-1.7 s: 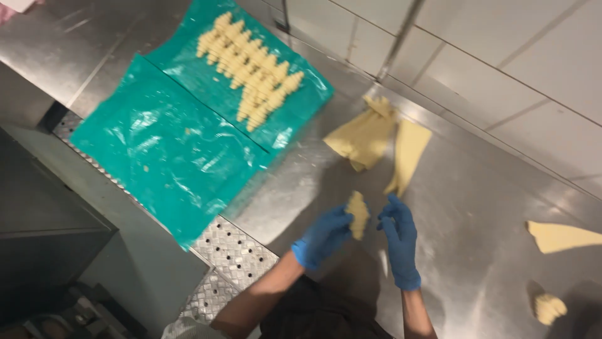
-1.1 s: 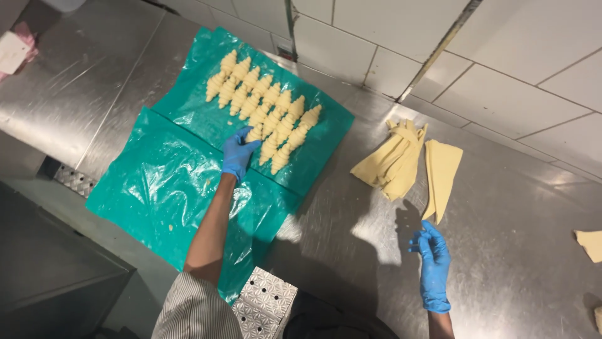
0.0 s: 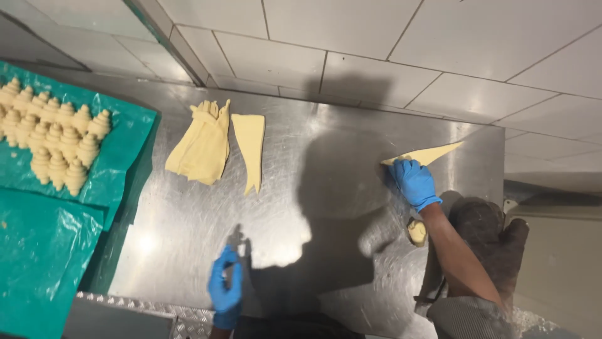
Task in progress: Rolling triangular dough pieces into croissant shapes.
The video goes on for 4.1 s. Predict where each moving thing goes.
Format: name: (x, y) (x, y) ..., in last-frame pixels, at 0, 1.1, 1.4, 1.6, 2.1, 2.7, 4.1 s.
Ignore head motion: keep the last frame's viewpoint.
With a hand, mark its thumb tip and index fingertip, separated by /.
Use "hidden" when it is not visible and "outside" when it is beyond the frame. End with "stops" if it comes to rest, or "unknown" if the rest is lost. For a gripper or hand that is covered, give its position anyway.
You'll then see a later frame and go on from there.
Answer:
croissant dough triangle: (420, 156) (290, 253) (294, 262) (294, 260) (294, 249) (299, 237) (296, 243)
left hand: (236, 264)/(221, 248) (299, 273)/(297, 260) (301, 291)/(300, 275) (305, 289)/(305, 278) (307, 304)/(302, 273) (314, 309)/(302, 268) (288, 320)/(278, 277)
right hand: (394, 169)/(399, 162) (319, 241)/(291, 246) (298, 233)/(290, 227) (295, 230)/(290, 223) (297, 227)/(290, 221) (307, 178)/(299, 178) (301, 304)/(312, 278)

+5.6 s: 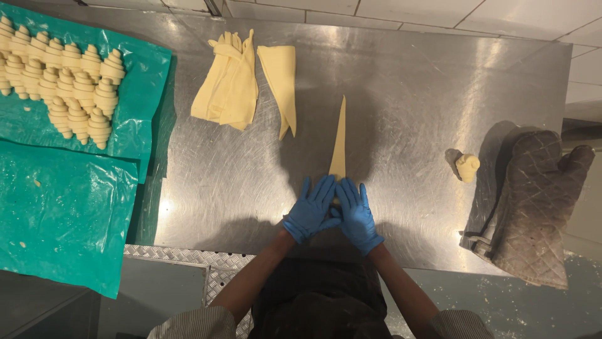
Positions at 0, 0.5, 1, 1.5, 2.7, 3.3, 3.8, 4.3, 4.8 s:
croissant dough triangle: (338, 165) (339, 172) (342, 169) (345, 165) (352, 195) (368, 197) (380, 197) (395, 196) (381, 190)
left hand: (341, 221)/(333, 184) (333, 202)/(335, 183) (340, 191)/(342, 167) (338, 171)/(342, 154) (347, 201)/(356, 187) (356, 199)/(364, 184) (375, 199)/(385, 184) (388, 202)/(396, 182) (376, 197)/(383, 176)
right hand: (333, 210)/(340, 185) (341, 202)/(342, 190) (342, 191)/(347, 175) (342, 180)/(366, 133) (364, 201)/(359, 166) (378, 200)/(372, 166) (394, 195)/(390, 165) (409, 189)/(405, 161) (394, 183)/(392, 160)

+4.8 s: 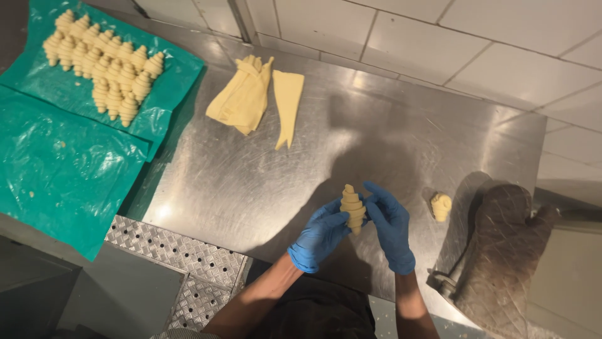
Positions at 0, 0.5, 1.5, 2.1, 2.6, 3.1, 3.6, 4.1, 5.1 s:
croissant dough triangle: (353, 208) (247, 173) (85, 100) stops
croissant dough triangle: hidden hidden hidden (293, 114) (268, 161) (276, 192) (281, 191) (287, 196) (320, 207)
croissant dough triangle: (287, 102) (287, 102) (287, 102) (291, 111) (266, 159) (273, 191) (278, 190) (293, 195) (447, 153)
left hand: (346, 213)/(357, 197) (246, 182)/(255, 170) (106, 106)/(87, 88) (157, 163)/(140, 145) (272, 179)/(275, 162) (266, 204)/(275, 187) (277, 205)/(286, 195) (277, 198)/(290, 195) (300, 234)/(300, 192)
right hand: (368, 206)/(368, 185) (292, 174)/(297, 150) (288, 103)/(295, 84) (290, 93)/(294, 82) (272, 168)/(271, 161) (278, 210)/(282, 196) (283, 203)/(284, 195) (304, 198)/(303, 193) (491, 141)/(486, 138)

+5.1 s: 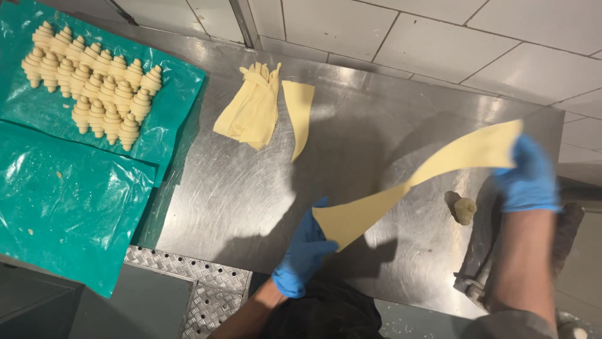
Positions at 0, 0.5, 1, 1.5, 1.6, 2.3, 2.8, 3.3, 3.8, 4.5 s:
croissant dough triangle: (350, 218) (335, 218) (345, 216) (346, 220) (344, 221) (345, 205) (348, 195) (345, 199) (346, 205) (344, 208)
croissant dough triangle: (478, 151) (441, 141) stops
left hand: (332, 249)/(327, 202) (339, 243)/(318, 201) (349, 240)/(328, 200) (347, 249)/(320, 225) (348, 252)/(317, 229) (363, 268)/(350, 228) (361, 272)/(348, 232) (357, 273)/(349, 232) (348, 262)/(331, 223) (338, 286)/(332, 243)
right hand: (524, 137)/(517, 132) (405, 172)/(406, 169) (375, 203)/(347, 200) (355, 190)/(347, 179) (353, 190)/(345, 181) (350, 171)/(342, 169) (362, 122)/(353, 124) (362, 117)/(355, 115) (341, 251)/(356, 230) (327, 267)/(339, 244)

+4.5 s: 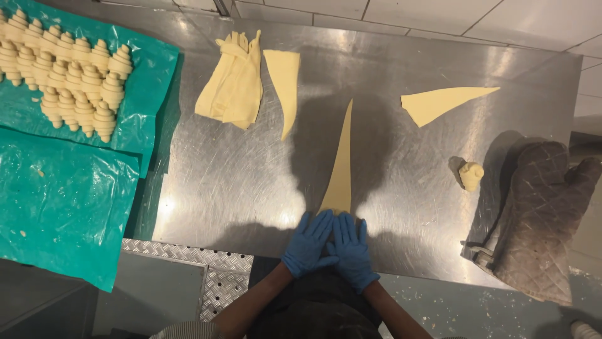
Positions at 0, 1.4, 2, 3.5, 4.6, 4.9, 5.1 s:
croissant dough triangle: (340, 182) (343, 165) (344, 158) (347, 187) (345, 184) (341, 179) (343, 176)
left hand: (339, 261)/(330, 218) (334, 204)/(338, 186) (338, 194)/(338, 174) (342, 194)/(348, 177) (341, 188)/(352, 174) (334, 183)/(345, 170) (331, 181)/(347, 170)
right hand: (327, 242)/(337, 219) (343, 204)/(343, 192) (345, 193)/(347, 180) (360, 194)/(356, 157) (358, 188)/(355, 157) (357, 185)/(355, 155) (358, 181)/(359, 152)

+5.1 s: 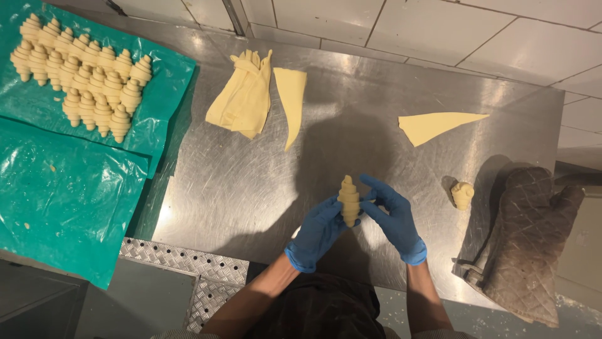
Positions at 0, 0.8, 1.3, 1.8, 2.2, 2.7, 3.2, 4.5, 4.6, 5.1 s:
croissant dough triangle: (349, 201) (256, 173) (60, 104) (83, 103) (66, 102) stops
croissant dough triangle: (432, 125) (432, 125) (432, 125) (432, 125) (432, 125) (447, 113) (388, 163) (345, 202) (345, 204) (340, 206)
left hand: (337, 204)/(352, 194) (240, 181)/(254, 162) (68, 114)/(55, 102) (87, 109)/(82, 97) (115, 141)/(104, 135) (352, 231)/(352, 216) (368, 182)/(371, 183) (343, 222)/(341, 215) (336, 219)/(337, 211) (339, 228)/(327, 219)
right hand: (364, 206)/(365, 178) (265, 165)/(263, 142) (252, 140)/(248, 132) (314, 166)/(312, 153) (397, 140)/(420, 129) (426, 129)/(430, 125) (375, 203)/(376, 194) (352, 175)/(336, 175) (351, 178)/(335, 178) (346, 177)/(338, 172)

